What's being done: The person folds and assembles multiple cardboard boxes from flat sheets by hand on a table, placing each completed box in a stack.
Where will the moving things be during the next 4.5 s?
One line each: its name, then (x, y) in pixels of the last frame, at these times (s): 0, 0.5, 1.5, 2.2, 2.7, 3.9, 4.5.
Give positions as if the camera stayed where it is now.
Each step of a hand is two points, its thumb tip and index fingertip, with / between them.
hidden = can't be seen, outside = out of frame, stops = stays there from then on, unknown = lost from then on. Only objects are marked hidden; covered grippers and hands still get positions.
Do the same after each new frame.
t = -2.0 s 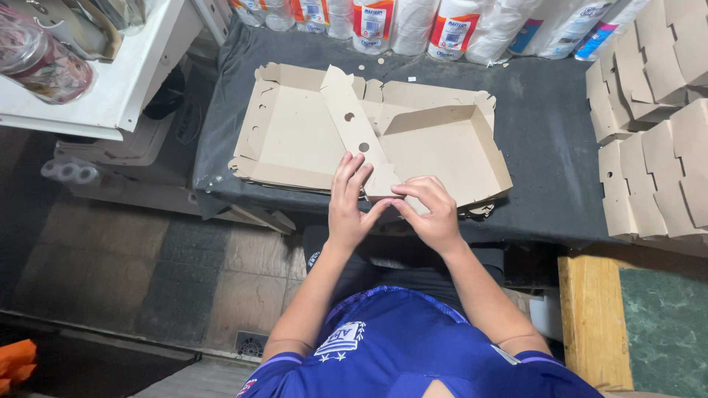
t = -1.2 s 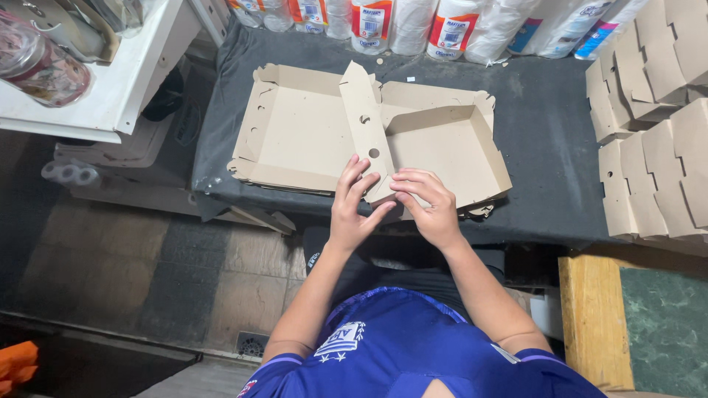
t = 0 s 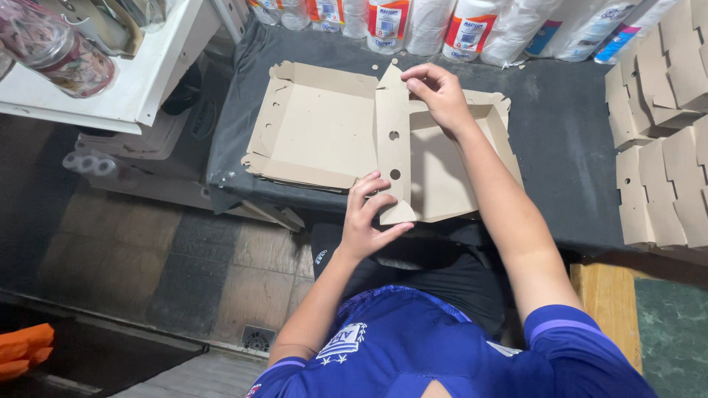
brown cardboard pizza box: (429, 153) (431, 153) (433, 154) (404, 163) (398, 169) (431, 147) (441, 155)
left hand: (411, 225)/(393, 201) (415, 225)/(399, 204) (413, 223)/(397, 201) (362, 204)/(333, 200) (350, 221)/(327, 214) (343, 189)/(329, 184) (344, 186)/(332, 180)
right hand: (408, 80)/(401, 77) (415, 82)/(414, 67) (414, 97)/(407, 87) (398, 135)/(396, 125) (380, 131)/(378, 111) (460, 74)/(440, 80) (452, 111)/(442, 106)

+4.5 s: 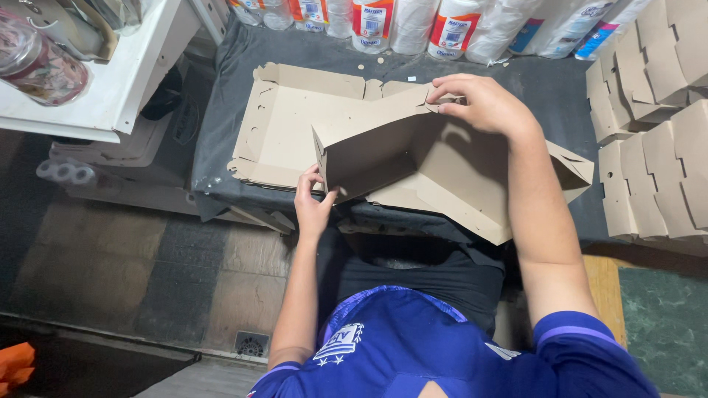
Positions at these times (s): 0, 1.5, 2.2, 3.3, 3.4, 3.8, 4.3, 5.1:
brown cardboard pizza box: (431, 155) (448, 153) (446, 153) (454, 140) (455, 140) (463, 141) (480, 149) (461, 141)
left hand: (335, 189)/(322, 183) (370, 200)/(354, 194) (365, 189)/(347, 185) (370, 164)/(350, 159) (366, 160)/(347, 153) (380, 166)/(380, 147) (438, 198)/(445, 181) (460, 226)/(435, 166)
right hand: (441, 111)/(431, 106) (454, 98)/(454, 85) (465, 89)/(472, 74) (574, 170)/(580, 163) (567, 178)/(571, 173) (532, 187)/(566, 167) (476, 186)/(527, 157) (467, 199)/(477, 171)

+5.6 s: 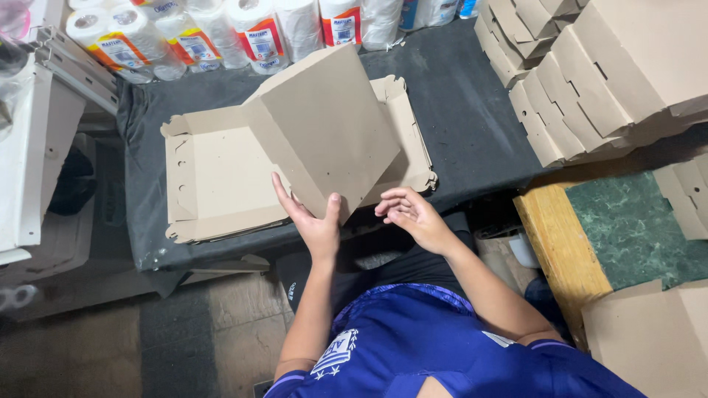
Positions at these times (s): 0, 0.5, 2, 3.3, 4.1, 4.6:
brown cardboard pizza box: (323, 130) (436, 113) (696, 54) (626, 48) stops
die-cut brown cardboard box sheet: (252, 166) (252, 166) (252, 166) (252, 166) (311, 146) (322, 150)
left hand: (339, 197)/(271, 174) (395, 182)/(362, 154) (512, 189)/(512, 158) (416, 183)/(413, 172) (375, 176)/(375, 176) (384, 170)/(384, 168)
right hand: (391, 213)/(383, 192) (456, 198)/(470, 186) (679, 71)/outside (477, 122)/(481, 110) (431, 158)/(430, 143) (435, 156)/(439, 136)

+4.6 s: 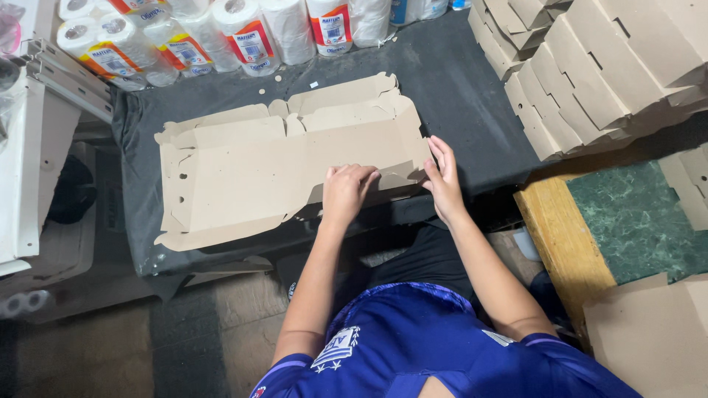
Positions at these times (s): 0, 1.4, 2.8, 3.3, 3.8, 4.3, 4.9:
die-cut brown cardboard box sheet: (299, 168) (298, 181) (293, 182) (294, 184) (295, 185) (294, 187) (296, 180)
left hand: (377, 174)/(377, 172) (379, 213)/(380, 210) (374, 218)/(376, 215) (374, 218)/(375, 215) (375, 223)/(376, 219) (377, 224)/(378, 220) (370, 197)/(370, 193)
right hand: (428, 159)/(433, 137) (401, 114)/(412, 98) (407, 105)/(400, 97) (403, 112)/(397, 112) (400, 120)/(398, 120) (394, 130)/(395, 126) (420, 115)/(410, 118)

